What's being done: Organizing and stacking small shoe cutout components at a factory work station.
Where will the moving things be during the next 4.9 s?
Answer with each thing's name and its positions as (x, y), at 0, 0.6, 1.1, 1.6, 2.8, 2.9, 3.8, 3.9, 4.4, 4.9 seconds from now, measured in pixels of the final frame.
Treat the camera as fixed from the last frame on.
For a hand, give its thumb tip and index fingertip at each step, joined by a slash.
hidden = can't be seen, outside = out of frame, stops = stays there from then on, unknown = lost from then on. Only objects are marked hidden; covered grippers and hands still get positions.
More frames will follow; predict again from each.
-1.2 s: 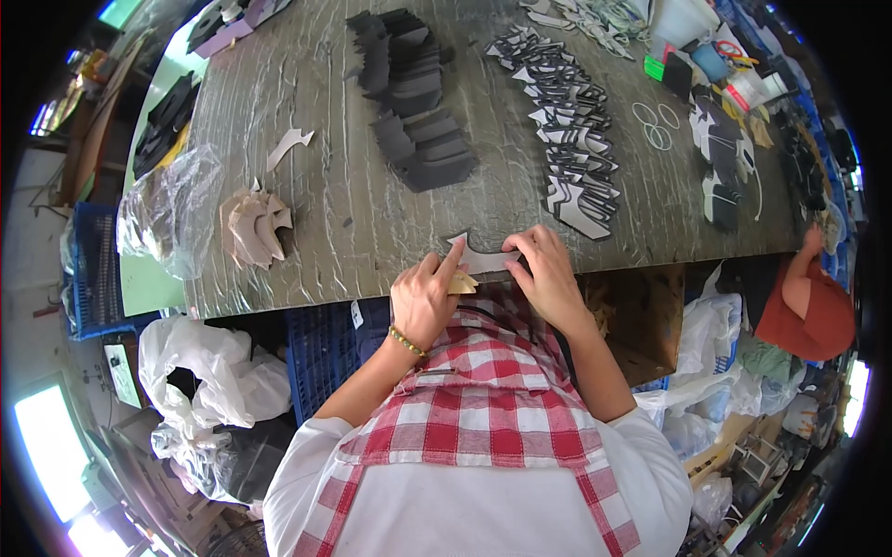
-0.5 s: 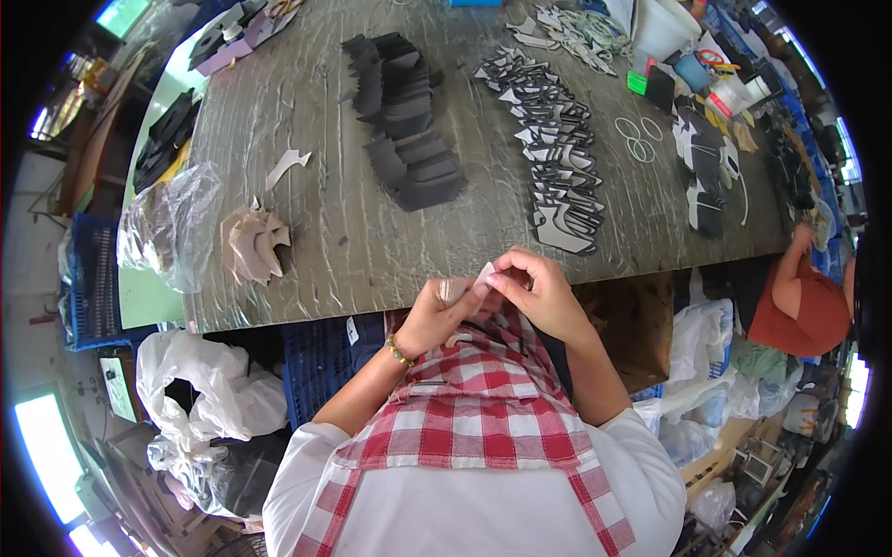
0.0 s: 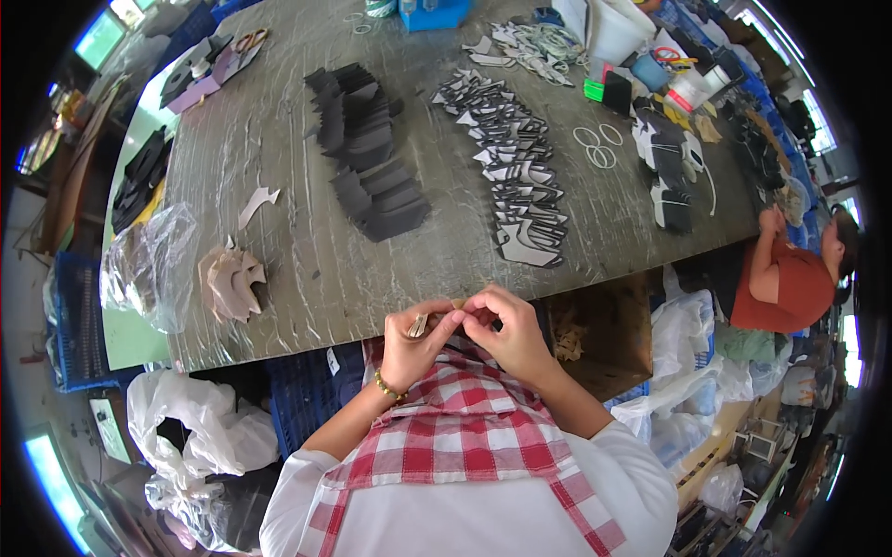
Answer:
stack of beige cutouts: (417, 326) (406, 316) (426, 316) (436, 334) (398, 320) (406, 314) (429, 305) (434, 310) (385, 292) (425, 320)
light grey curved cutout: (454, 308) (466, 297) (451, 289) (493, 272) (579, 312) hidden hidden hidden hidden hidden
light grey curved cutout: hidden hidden hidden hidden hidden hidden hidden (456, 303) (473, 304) (488, 281)
tan backing paper: (459, 304) (608, 316) hidden hidden hidden hidden hidden hidden hidden hidden
left hand: (455, 315)/(451, 307) (442, 304)/(440, 307) (447, 305)/(440, 306) (442, 327)/(433, 294) (389, 309)/(427, 292) (406, 300)/(442, 280) (458, 307)/(457, 307) (461, 317)/(458, 316) (396, 272)/(411, 270) (458, 309)/(463, 306)
right hand: (463, 321)/(468, 311) (614, 311)/(621, 307) (455, 318)/(459, 309) (513, 278)/(519, 282) (598, 313)/(591, 322) (566, 339)/(568, 344) (474, 299)/(473, 296) (472, 303)/(471, 300) (500, 291)/(499, 286) (475, 314)/(477, 306)

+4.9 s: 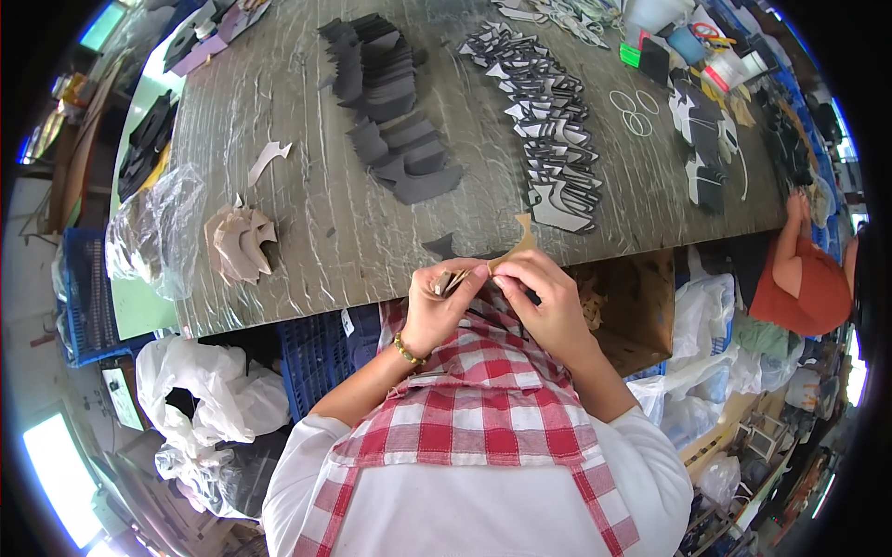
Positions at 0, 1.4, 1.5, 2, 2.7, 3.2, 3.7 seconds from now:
stack of beige cutouts: (447, 283) (439, 285) (446, 290) (407, 297) (434, 285) (442, 289) (423, 275)
black curved shoe cutout: (445, 248) (445, 248) (445, 248) (445, 248) (445, 248) (463, 261) (545, 206)
light grey curved cutout: (517, 245) (487, 262) (496, 262) (474, 272) (467, 267) (467, 267) (541, 205)
left hand: (483, 273)/(488, 269) (477, 279)/(462, 288) (480, 282)/(467, 290) (443, 284)/(438, 283) (445, 277)/(436, 276) (444, 277)/(443, 255) (435, 284)/(447, 260)
right hand: (501, 280)/(504, 271) (513, 299)/(527, 286) (488, 303)/(498, 288) (510, 274)/(506, 275) (493, 272)/(505, 276) (490, 270)/(501, 259) (563, 217)/(568, 213)

